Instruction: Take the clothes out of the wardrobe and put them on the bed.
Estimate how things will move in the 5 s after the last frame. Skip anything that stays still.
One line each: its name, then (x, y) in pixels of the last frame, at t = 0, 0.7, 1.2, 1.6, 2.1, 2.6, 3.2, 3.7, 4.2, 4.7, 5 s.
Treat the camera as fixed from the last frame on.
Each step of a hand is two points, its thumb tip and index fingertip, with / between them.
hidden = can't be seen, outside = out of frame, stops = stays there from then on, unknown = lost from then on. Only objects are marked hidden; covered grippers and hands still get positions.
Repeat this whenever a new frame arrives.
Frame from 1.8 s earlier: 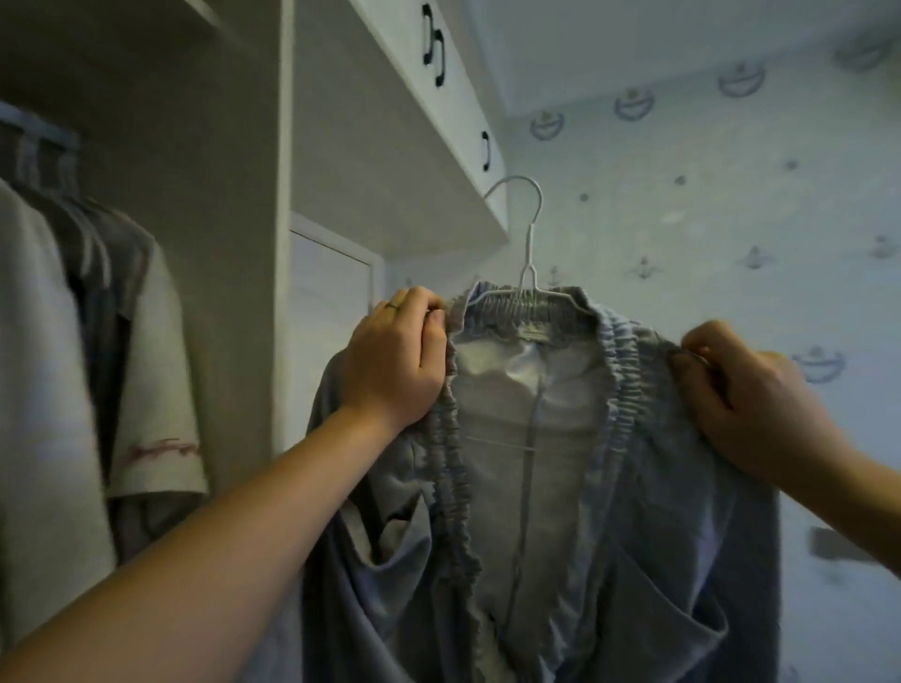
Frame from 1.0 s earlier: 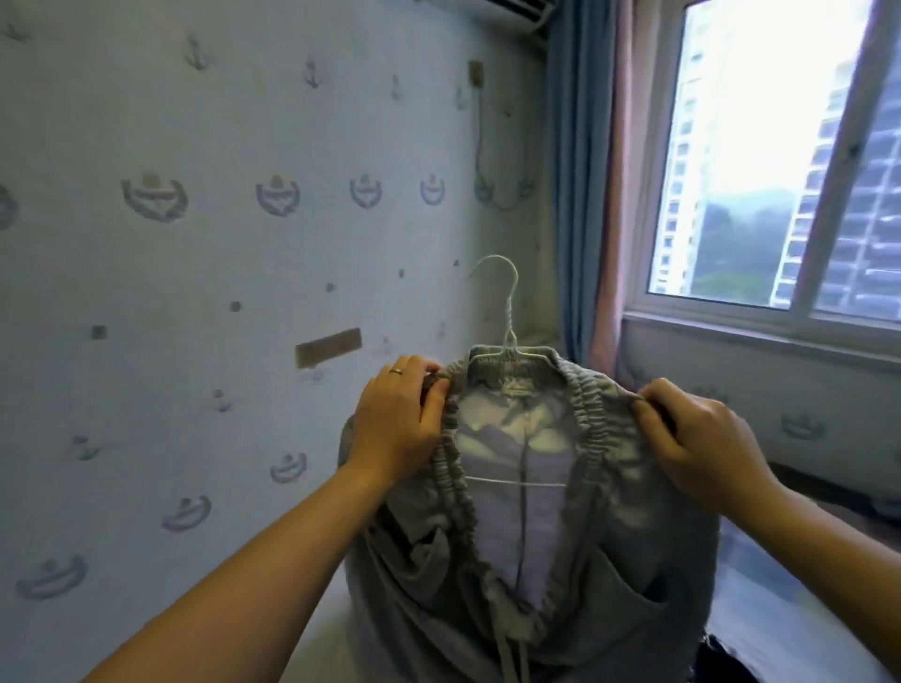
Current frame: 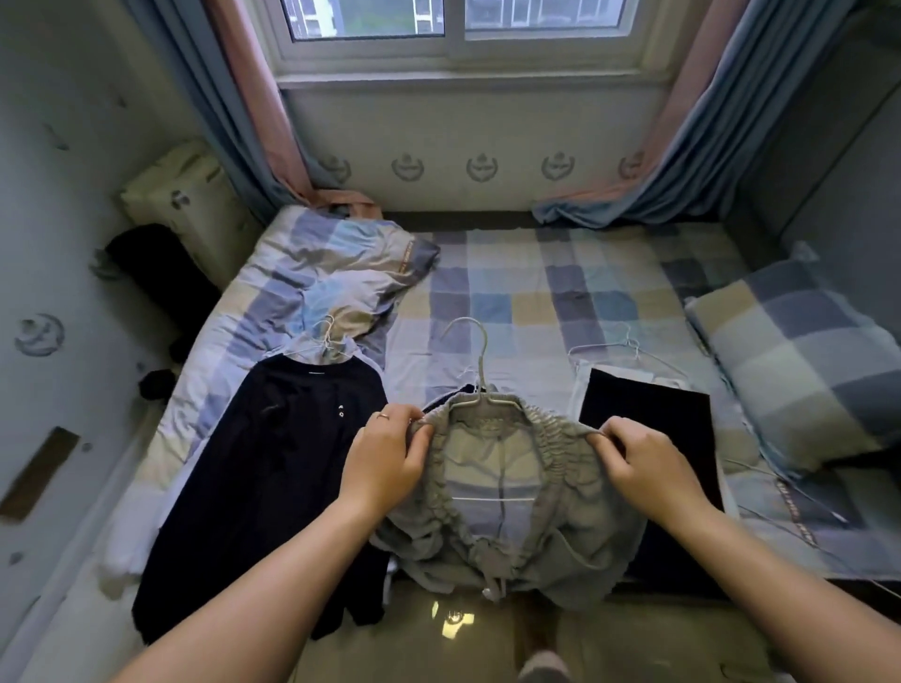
gray drawstring shorts: (500, 521) (503, 473) (493, 488) (490, 487) (505, 463) (505, 463) (505, 463) hidden hidden hidden hidden
left hand: (427, 427)/(421, 423) (455, 417)/(448, 418) (452, 405)/(447, 404) (457, 415)/(449, 404) (470, 406)/(464, 389) (538, 398)/(541, 369) outside unknown
right hand: (591, 436)/(607, 456) (551, 414)/(552, 422) (520, 419)/(523, 413) (508, 422)/(516, 408) (510, 420)/(520, 399) (582, 430)/(612, 411) outside unknown

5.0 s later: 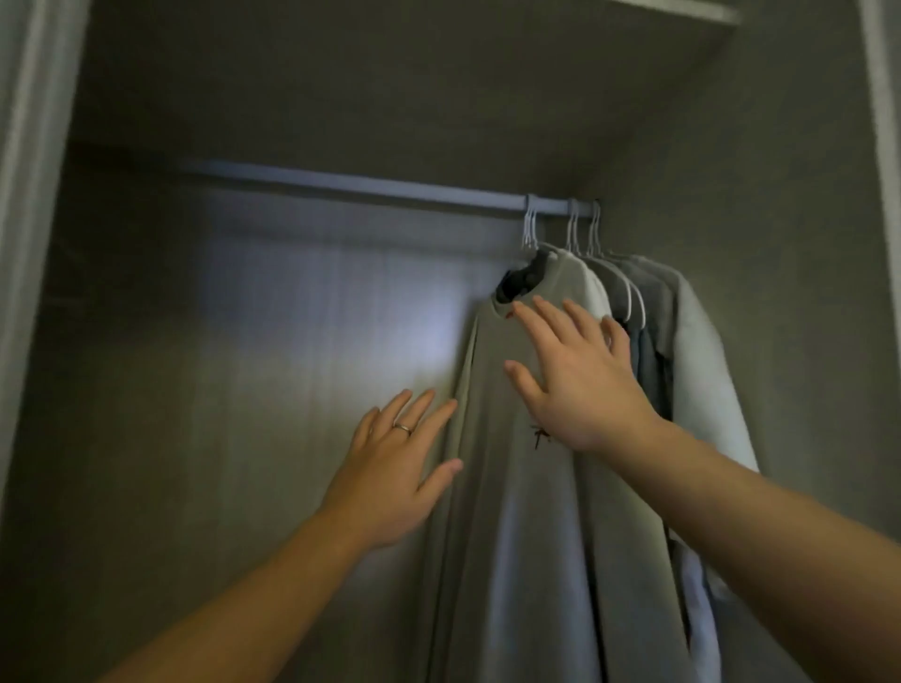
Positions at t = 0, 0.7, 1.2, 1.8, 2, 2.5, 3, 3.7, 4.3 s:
white crewneck sweatshirt with red label: (542, 507) (555, 412) (553, 417) (516, 402) (520, 420) (646, 521) outside hidden hidden
left hand: (457, 456)/(452, 397) (528, 312)/(514, 289) (536, 316)/(522, 295) (494, 294)/(485, 269) (468, 290)/(456, 266) (531, 309)/(536, 322) outside unknown
right hand: (510, 360)/(520, 299) (565, 250)/(556, 245) (556, 242)/(555, 229) (533, 218)/(533, 221) (546, 237)/(551, 250) (721, 279)/(738, 282) unknown

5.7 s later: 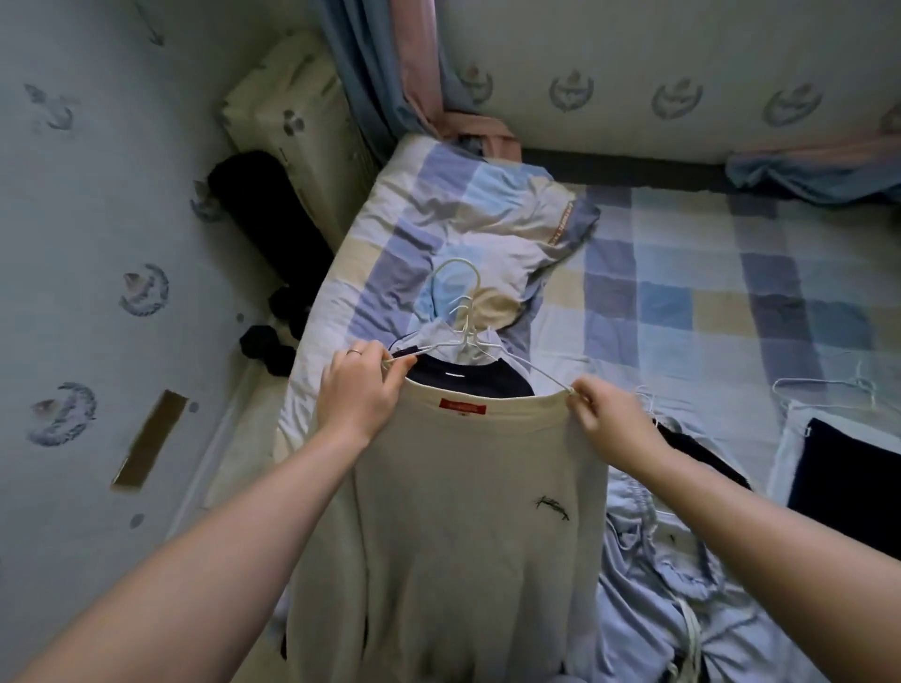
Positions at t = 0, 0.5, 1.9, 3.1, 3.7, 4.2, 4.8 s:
white crewneck sweatshirt with red label: (458, 542) (448, 469) (443, 513) hidden hidden hidden hidden
left hand: (411, 353)/(386, 374) (427, 359)/(417, 360) (539, 480)/(538, 423) unknown
right hand: (572, 396)/(576, 409) (524, 388)/(523, 389) (586, 533)/(633, 494) unknown

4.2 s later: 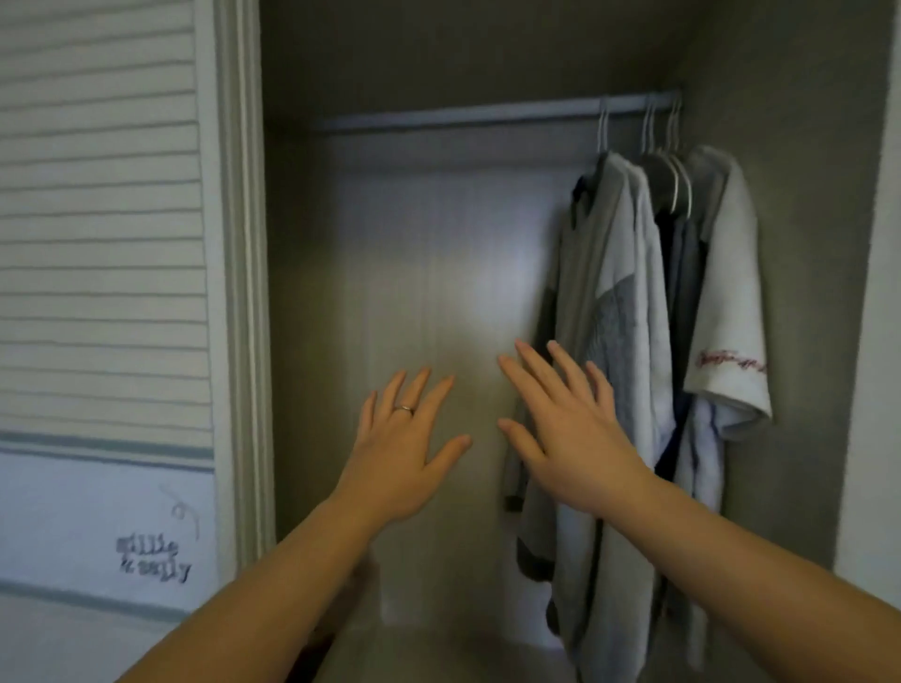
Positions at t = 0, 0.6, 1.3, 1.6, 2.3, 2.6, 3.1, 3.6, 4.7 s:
gray jacket with dark ribbed collar: (598, 380) (598, 380) (601, 301) (609, 303) (612, 301) (683, 328) outside hidden hidden
left hand: (469, 433)/(449, 369) (519, 274)/(507, 238) (585, 245)/(579, 223) (586, 240)/(582, 215) (556, 201)/(543, 174) (603, 190)/(607, 168) (863, 89)/(866, 98) unknown
right hand: (503, 418)/(502, 353) (562, 189)/(574, 164) (604, 150)/(607, 142) (596, 143)/(603, 134) (628, 142)/(635, 145) (714, 139)/(745, 127) outside unknown

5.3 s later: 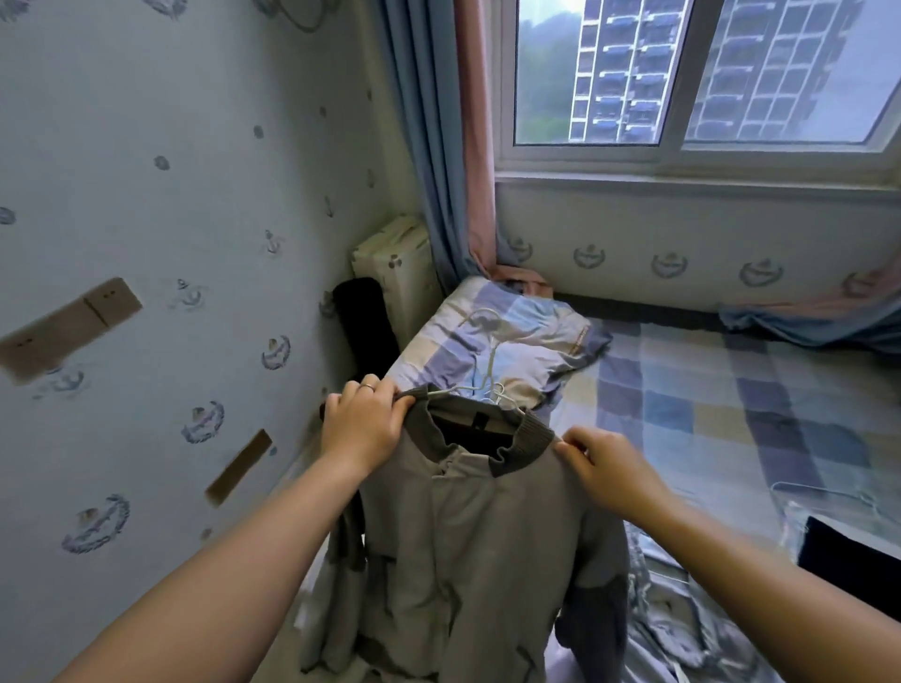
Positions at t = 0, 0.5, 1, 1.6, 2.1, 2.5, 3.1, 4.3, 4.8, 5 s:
gray jacket with dark ribbed collar: (472, 556) (494, 510) (490, 512) (487, 512) (476, 506) (476, 506) (476, 506) hidden hidden hidden
left hand: (408, 394)/(393, 398) (449, 391)/(440, 394) (460, 409)/(454, 410) (471, 433)/(466, 418) (475, 423)/(469, 405) (511, 449)/(513, 423) outside/(758, 669) unknown
right hand: (555, 442)/(561, 457) (560, 413)/(563, 421) (537, 430)/(537, 434) (519, 449)/(528, 438) (506, 439)/(519, 420) (539, 482)/(570, 459) outside unknown

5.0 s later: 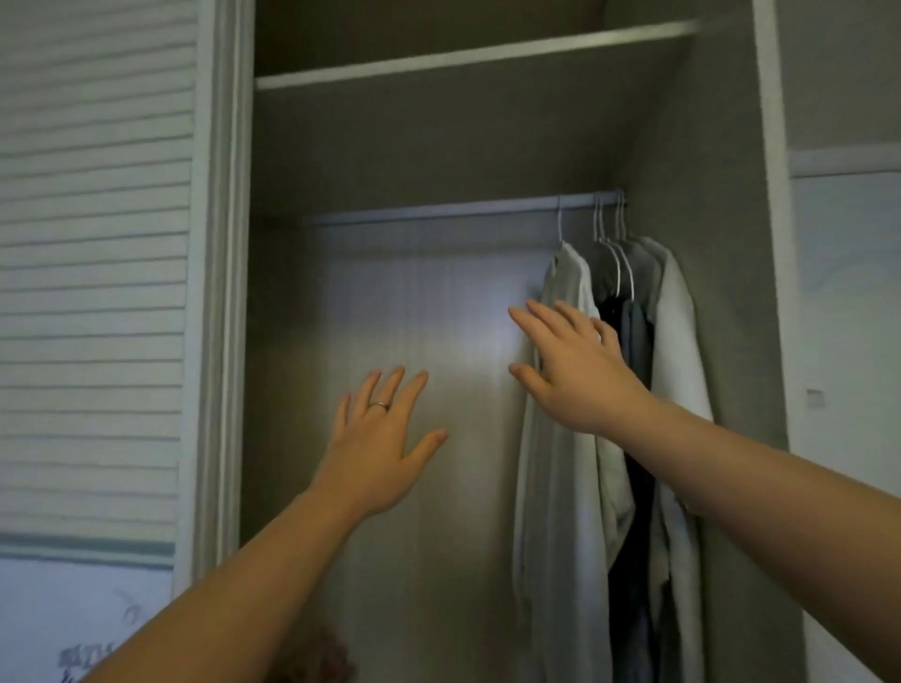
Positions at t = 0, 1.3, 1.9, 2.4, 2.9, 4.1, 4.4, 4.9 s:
light gray zip sweatshirt with blue letters: (570, 472) (603, 376) (600, 377) (681, 417) outside hidden hidden hidden
left hand: (446, 424)/(422, 365) (562, 316)/(556, 295) (544, 295)/(534, 270) (553, 274)/(557, 264) (755, 186)/(756, 211) unknown
right hand: (513, 360)/(515, 303) (563, 245)/(575, 246) (564, 227)/(574, 237) (623, 247)/(656, 247) outside unknown

